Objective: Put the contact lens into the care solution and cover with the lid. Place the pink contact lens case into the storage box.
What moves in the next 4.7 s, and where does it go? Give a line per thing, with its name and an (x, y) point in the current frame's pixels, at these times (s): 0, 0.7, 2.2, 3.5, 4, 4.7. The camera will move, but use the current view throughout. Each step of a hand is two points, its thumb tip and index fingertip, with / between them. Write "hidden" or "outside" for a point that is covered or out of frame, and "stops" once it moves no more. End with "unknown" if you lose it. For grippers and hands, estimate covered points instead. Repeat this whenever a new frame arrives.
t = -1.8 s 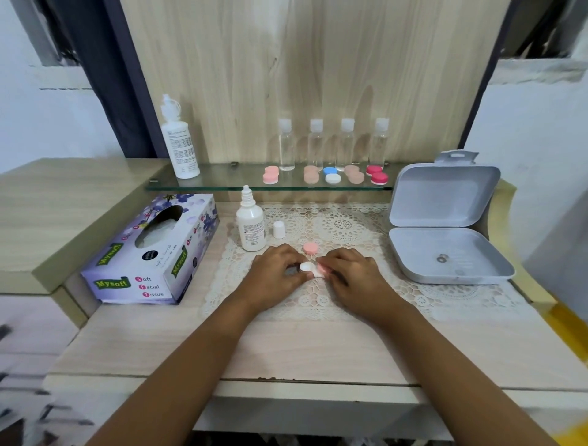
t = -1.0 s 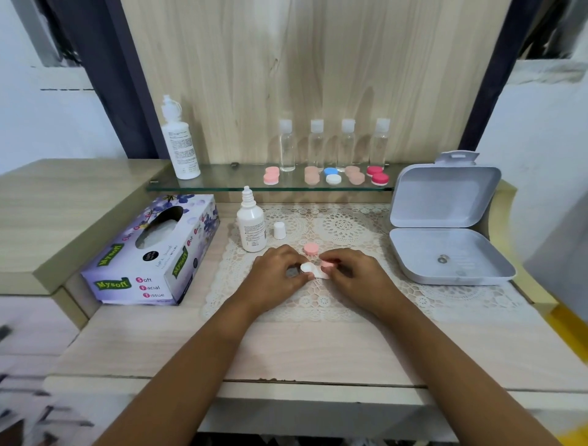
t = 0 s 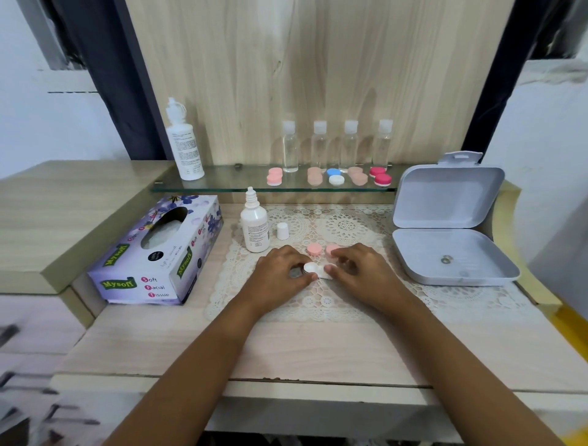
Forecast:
white contact lens case base: (319, 270) (355, 241) (373, 228) (324, 267) stops
white tissue: (164, 235) (164, 235) (164, 235) hidden hidden (174, 211)
left hand: (318, 272)/(315, 262) (316, 269)/(305, 245) (315, 268)/(306, 247) (162, 203)/(169, 205) (163, 234)/(171, 236) (167, 193)/(170, 201)
right hand: (326, 264)/(329, 250) (360, 247)/(363, 237) (377, 233)/(381, 217) (335, 272)/(334, 258) stops

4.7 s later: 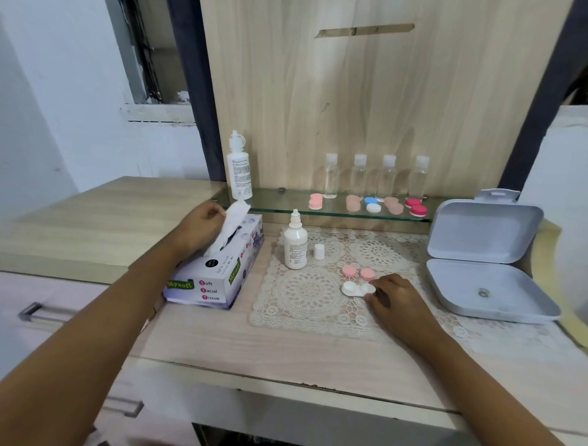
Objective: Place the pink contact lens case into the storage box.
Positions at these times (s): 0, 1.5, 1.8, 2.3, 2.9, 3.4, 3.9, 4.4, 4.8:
white tissue: (230, 225) (350, 285) (351, 286) (348, 287) stops
left hand: (225, 210)/(227, 217) (349, 283)/(355, 279) (347, 285)/(353, 283) (352, 292)/(352, 287) (350, 290)/(346, 291) (353, 289)/(354, 282) (346, 299)/(340, 291) (350, 292)/(345, 289) (353, 291)/(350, 284)

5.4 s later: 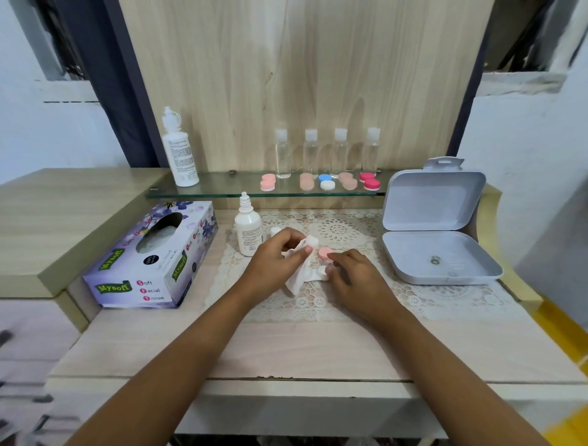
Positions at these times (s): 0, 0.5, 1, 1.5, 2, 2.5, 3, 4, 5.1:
white tissue: (301, 264) (325, 262) (340, 287) (336, 259) (342, 291) (344, 292) (346, 291) (334, 273) (340, 270)
left hand: (310, 246)/(309, 245) (324, 240)/(330, 236) (313, 270)/(311, 257) (315, 272)/(315, 261) (315, 273)/(316, 263) (314, 272)/(315, 263) (314, 272)/(316, 263) (315, 272)/(316, 263) (308, 255)/(306, 277)
right hand: (326, 265)/(324, 252) (341, 246)/(342, 248) (328, 268)/(327, 264) (333, 275)/(321, 278) (326, 260)/(321, 263) (325, 270)/(318, 267) (327, 269)/(318, 272) (328, 274)/(318, 268) (331, 252)/(334, 250)

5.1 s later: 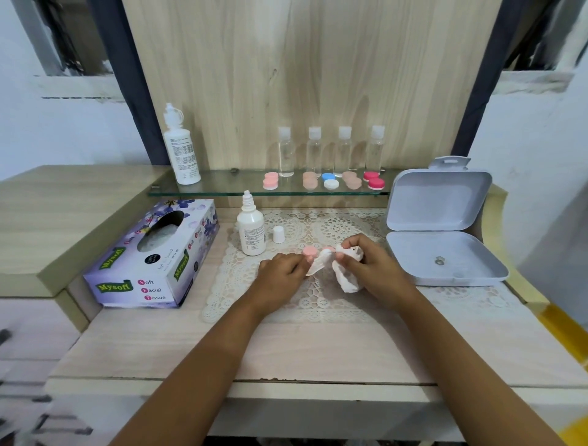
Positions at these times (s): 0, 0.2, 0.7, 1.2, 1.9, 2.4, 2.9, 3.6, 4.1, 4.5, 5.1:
white tissue: (344, 270) (338, 276) (340, 279) (334, 288) hidden hidden hidden (330, 278) (326, 282) (333, 282) (340, 273)
left hand: (311, 255)/(309, 278) (306, 253)/(313, 260) (320, 270)/(320, 254) (318, 274)/(321, 255) (320, 277)/(326, 263) (317, 276)/(321, 256) (316, 273)/(320, 249) (318, 272)/(324, 250) (309, 255)/(318, 244) (307, 274)/(313, 255) (310, 276)/(301, 260)
right hand: (335, 252)/(338, 250) (328, 258)/(331, 255) (330, 259)/(326, 254) (327, 265)/(326, 260) (322, 266)/(313, 259) (328, 265)/(319, 261) (329, 265)/(321, 262) (333, 258)/(329, 246) (334, 265)/(328, 254) (338, 268)/(336, 256) (340, 277)/(344, 277)

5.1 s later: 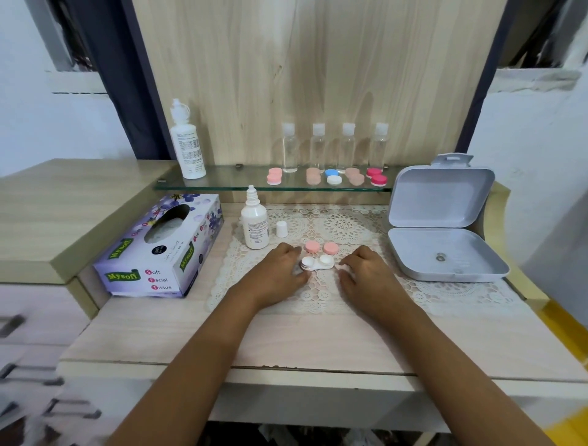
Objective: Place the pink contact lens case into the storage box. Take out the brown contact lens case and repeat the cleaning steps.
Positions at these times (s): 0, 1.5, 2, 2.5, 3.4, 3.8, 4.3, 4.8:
white tissue: (343, 269) (89, 351) outside outside outside outside hidden hidden
left hand: (312, 269)/(304, 254) outside outside outside outside outside (214, 280)/(213, 241) (317, 274)/(314, 251)
right hand: (342, 271)/(345, 271) outside outside outside outside outside (236, 268)/(232, 238) (343, 266)/(340, 244)

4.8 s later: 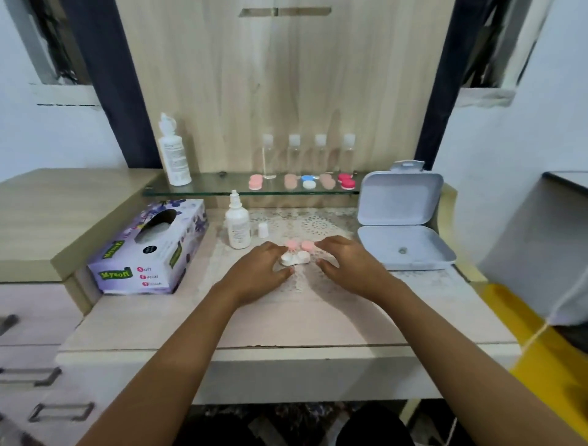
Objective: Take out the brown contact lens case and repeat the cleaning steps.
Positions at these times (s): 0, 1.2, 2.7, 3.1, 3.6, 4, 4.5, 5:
small white solution bottle: (238, 224) (237, 217) (265, 251) (265, 250) (265, 249) (265, 249) (266, 246) (280, 249)
left hand: (294, 267)/(291, 248) (251, 221)/(228, 198) (247, 262)/(259, 237) (246, 260)/(259, 237) (250, 259)/(261, 234) (249, 259)/(261, 234) (253, 261)/(259, 232) (270, 259)/(276, 234)
right hand: (316, 259)/(314, 241) (305, 260)/(307, 255) stops

